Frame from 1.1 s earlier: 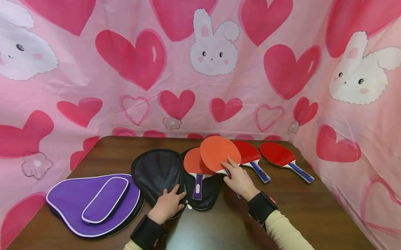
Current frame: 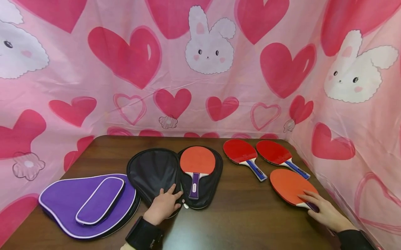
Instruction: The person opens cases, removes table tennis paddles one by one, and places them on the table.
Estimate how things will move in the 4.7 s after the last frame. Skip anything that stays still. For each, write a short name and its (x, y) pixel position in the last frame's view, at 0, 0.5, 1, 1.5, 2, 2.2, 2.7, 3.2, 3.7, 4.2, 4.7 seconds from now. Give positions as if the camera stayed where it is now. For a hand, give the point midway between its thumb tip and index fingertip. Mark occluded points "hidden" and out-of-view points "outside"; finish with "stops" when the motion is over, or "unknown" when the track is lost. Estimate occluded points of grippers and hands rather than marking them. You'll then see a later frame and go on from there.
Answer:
orange paddle with purple handle: (197, 166) (197, 166) (197, 166) (197, 166) (198, 165) (199, 164) (217, 159) (247, 183) (251, 190) stops
left hand: (178, 202) (178, 202) (178, 202) (178, 202) (178, 202) (178, 202) (178, 202) (178, 202) (178, 202) (177, 201) (132, 173)
right hand: (301, 205) (303, 207) (256, 172) (185, 172) (187, 174) (189, 171) (212, 169) (245, 198) (252, 205) (253, 201) (216, 188)

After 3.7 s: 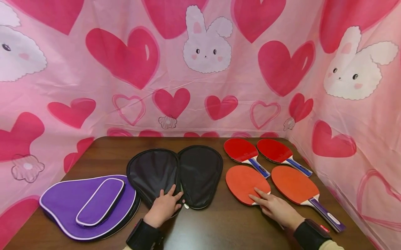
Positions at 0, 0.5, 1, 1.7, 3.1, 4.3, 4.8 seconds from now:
green paddle case with black lining: (175, 178) (175, 178) (175, 178) (177, 179) (190, 172) (191, 174) (191, 181)
left hand: (178, 202) (177, 201) (131, 174) (132, 168) (202, 197) unknown
right hand: (252, 204) (254, 201) (215, 188) (203, 198) (200, 203) (186, 202) (171, 212)

